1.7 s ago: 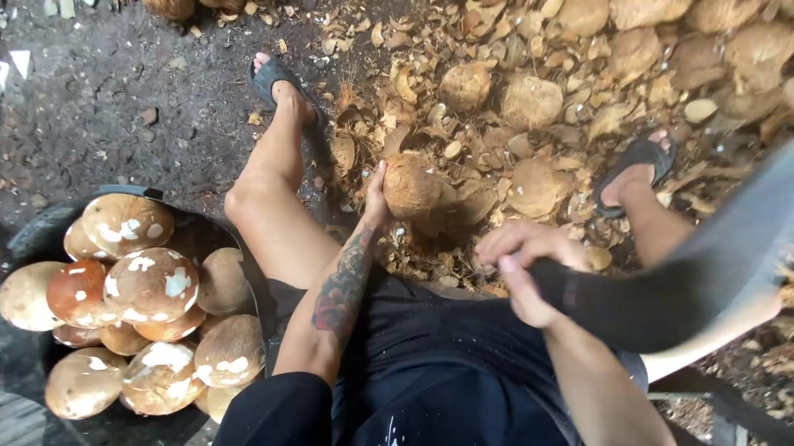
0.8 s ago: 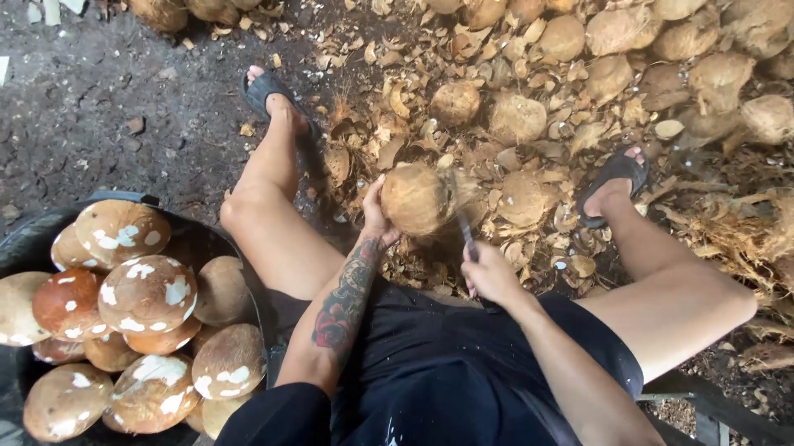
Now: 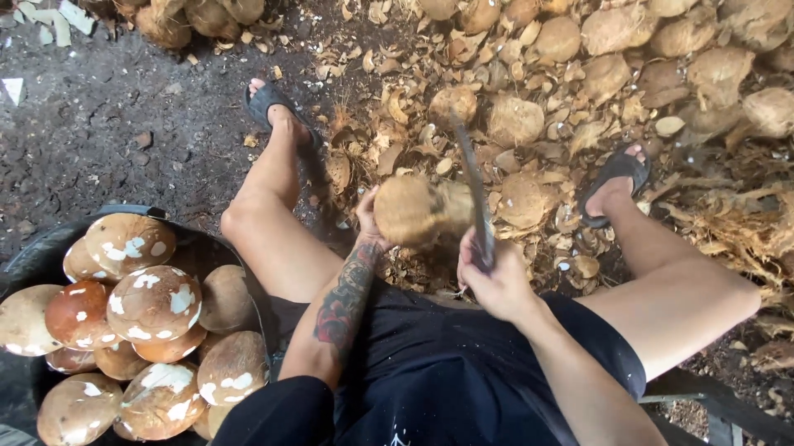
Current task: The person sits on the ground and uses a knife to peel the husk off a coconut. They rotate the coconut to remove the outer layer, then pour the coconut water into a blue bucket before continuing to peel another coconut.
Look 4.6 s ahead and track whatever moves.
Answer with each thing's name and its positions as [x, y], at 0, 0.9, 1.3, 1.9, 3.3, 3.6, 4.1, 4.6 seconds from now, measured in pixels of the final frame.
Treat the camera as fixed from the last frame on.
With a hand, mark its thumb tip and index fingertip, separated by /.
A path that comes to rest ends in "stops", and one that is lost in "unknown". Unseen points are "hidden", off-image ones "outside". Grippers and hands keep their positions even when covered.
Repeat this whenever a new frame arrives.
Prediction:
brown coconut: [407, 209] [399, 200] [396, 194] [418, 202] [488, 206] [488, 200] [475, 226] [447, 208]
curved dark knife: [474, 192] [442, 218] [489, 187] hidden [481, 246] stops
large fibrous husk piece: hidden hidden hidden hidden [556, 146] [570, 129] [568, 125] [664, 123]
left hand: [375, 185]/[401, 182] [367, 185]/[392, 179] [366, 184]/[400, 176] [384, 177]/[415, 166] [470, 201]/[486, 154] [474, 206]/[481, 158] [471, 204]/[483, 177] [414, 182]/[450, 187]
right hand: [466, 265]/[464, 266] [443, 265]/[447, 269] [471, 225]/[477, 225] [478, 177]/[458, 166] [647, 131]/[615, 109] [654, 130]/[639, 122] [518, 130]/[494, 154] [603, 131]/[633, 129]

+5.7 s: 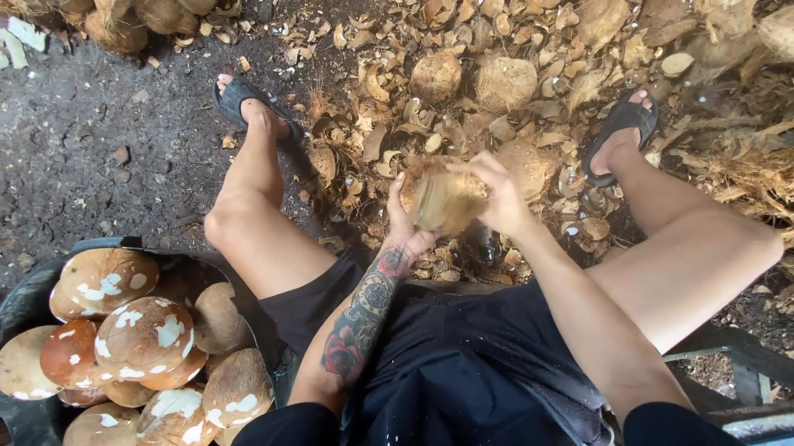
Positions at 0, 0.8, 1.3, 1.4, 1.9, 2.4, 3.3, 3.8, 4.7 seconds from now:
brown coconut: [439, 197] [467, 234] [446, 211] [435, 214] [414, 215] [408, 184] [389, 183] [390, 188] [396, 191]
curved dark knife: [485, 235] [485, 235] [485, 235] [485, 235] [485, 235] [485, 235] [475, 197] [497, 170] [468, 251]
small fibrous husk strip: [449, 201] [679, 88] outside hidden hidden hidden hidden hidden hidden
left hand: [404, 173]/[443, 184] [436, 192]/[470, 183] [433, 227]/[428, 181] [424, 232]/[416, 184] [394, 179]/[399, 193] [391, 146]/[406, 150] [347, 165]/[385, 156] [365, 163]/[396, 168] [374, 174]/[390, 164]
right hand: [453, 195]/[451, 173] [652, 130]/[665, 117] outside outside [734, 188]/[772, 191] [468, 178]/[481, 158] [465, 235]/[473, 228] [483, 175]/[471, 199] [448, 273]/[455, 264]

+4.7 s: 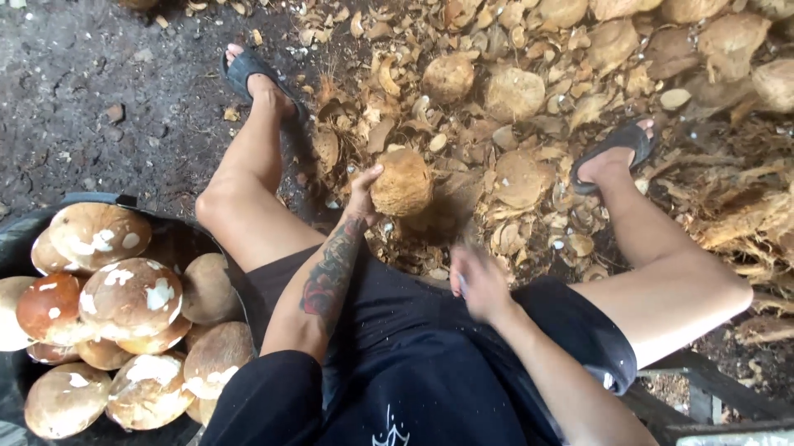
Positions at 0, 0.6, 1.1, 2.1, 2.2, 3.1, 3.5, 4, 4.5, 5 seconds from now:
curved dark knife: [466, 248] [441, 219] [481, 174] [461, 222] [479, 233] [513, 196] [450, 213] [554, 237] [487, 210] [455, 224]
left hand: [383, 162]/[398, 155] [395, 168]/[392, 148] [378, 150]/[402, 148] [370, 149]/[402, 148] [370, 149]/[401, 147] [373, 147]/[399, 149] [385, 155]/[412, 158] [366, 156]/[391, 152] [369, 154]/[398, 158] [359, 146]/[406, 151]
right hand: [445, 267]/[453, 259] [445, 239]/[450, 275] [496, 203]/[449, 241] [461, 231]/[459, 268] [455, 249]/[464, 261] [455, 267]/[460, 266] [450, 261]/[452, 266] [465, 267]/[472, 275] [466, 250]/[468, 257] [456, 272]/[458, 272]

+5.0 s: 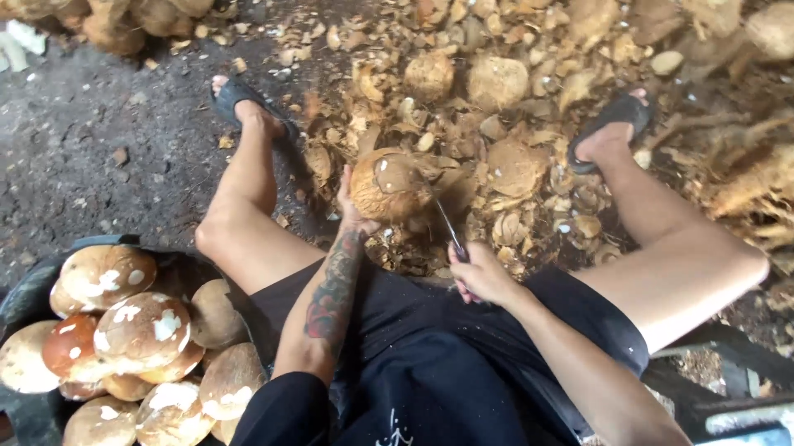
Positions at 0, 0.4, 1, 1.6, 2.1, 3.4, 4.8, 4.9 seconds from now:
curved dark knife: [448, 227] [458, 204] [463, 253] [451, 205] [562, 273] [446, 224] [518, 220] [474, 267]
left hand: [344, 162]/[392, 161] [356, 167]/[393, 160] [357, 174]/[379, 167] [355, 173]/[391, 160] [351, 165]/[383, 166] [361, 161]/[390, 163] [349, 165]/[377, 164] [346, 170]/[375, 165]
right hand: [455, 274]/[456, 274] [434, 246]/[439, 241] [445, 254]/[447, 245] [434, 244]/[435, 235] [463, 267]/[458, 265] [453, 260]/[452, 264] [466, 258]/[470, 247] [448, 250]/[445, 245]

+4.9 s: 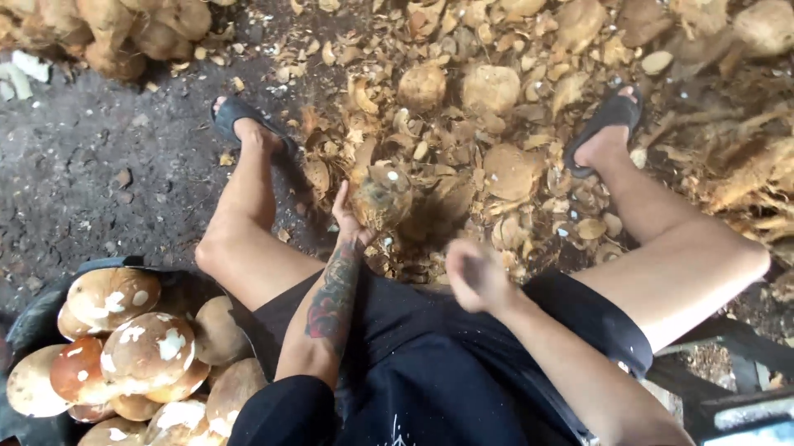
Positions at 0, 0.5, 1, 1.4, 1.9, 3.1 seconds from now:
brown coconut: [381, 195] [365, 188] [386, 193] [389, 192] [389, 201] [393, 198]
curved dark knife: [473, 269] [431, 238] [424, 220] [432, 230] [458, 237] [562, 228]
left hand: [342, 178]/[371, 171] [318, 167]/[353, 156] [352, 169]/[372, 167] [362, 162]/[387, 154] [357, 170]/[383, 166] [365, 176]/[392, 181]
right hand: [446, 253]/[443, 249] [439, 293]/[449, 298] [438, 262]/[439, 265] [429, 300]/[438, 312] [462, 267]/[466, 271] [478, 290]/[486, 295]

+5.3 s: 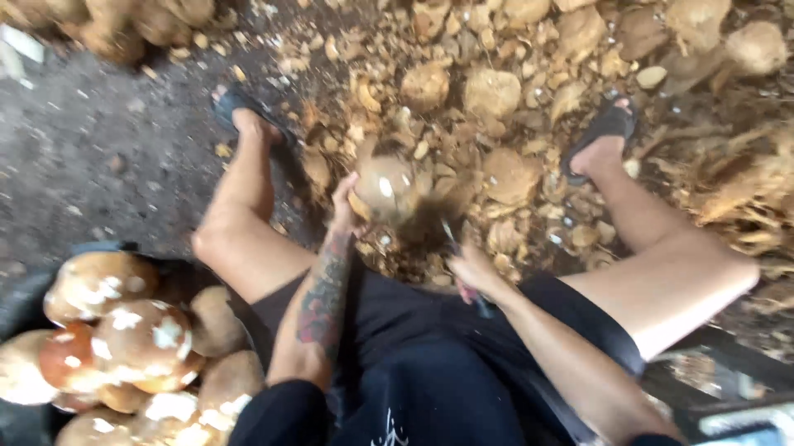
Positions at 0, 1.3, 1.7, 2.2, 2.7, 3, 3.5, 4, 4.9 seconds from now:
brown coconut: [387, 188] [372, 186] [390, 195] [379, 193] [386, 193] [388, 188] [371, 183] [381, 191] [393, 190]
curved dark knife: [454, 244] [473, 222] [433, 238] [429, 230] [401, 243] [429, 227] [428, 265] [483, 206] [459, 240]
left hand: [350, 162]/[372, 165] [343, 159]/[374, 163] [350, 173]/[377, 175] [347, 174]/[377, 174] [350, 169]/[376, 170] [351, 171]/[381, 170] [336, 172]/[369, 166] [343, 164]/[376, 165] [355, 168]/[386, 171]
right hand: [447, 261]/[453, 276] [460, 245]/[463, 266] [437, 273]/[441, 278] [438, 276]/[441, 262] [427, 295]/[430, 283] [436, 270]/[439, 260] [430, 293]/[434, 283] [460, 248]/[462, 263] [452, 259]/[455, 269]

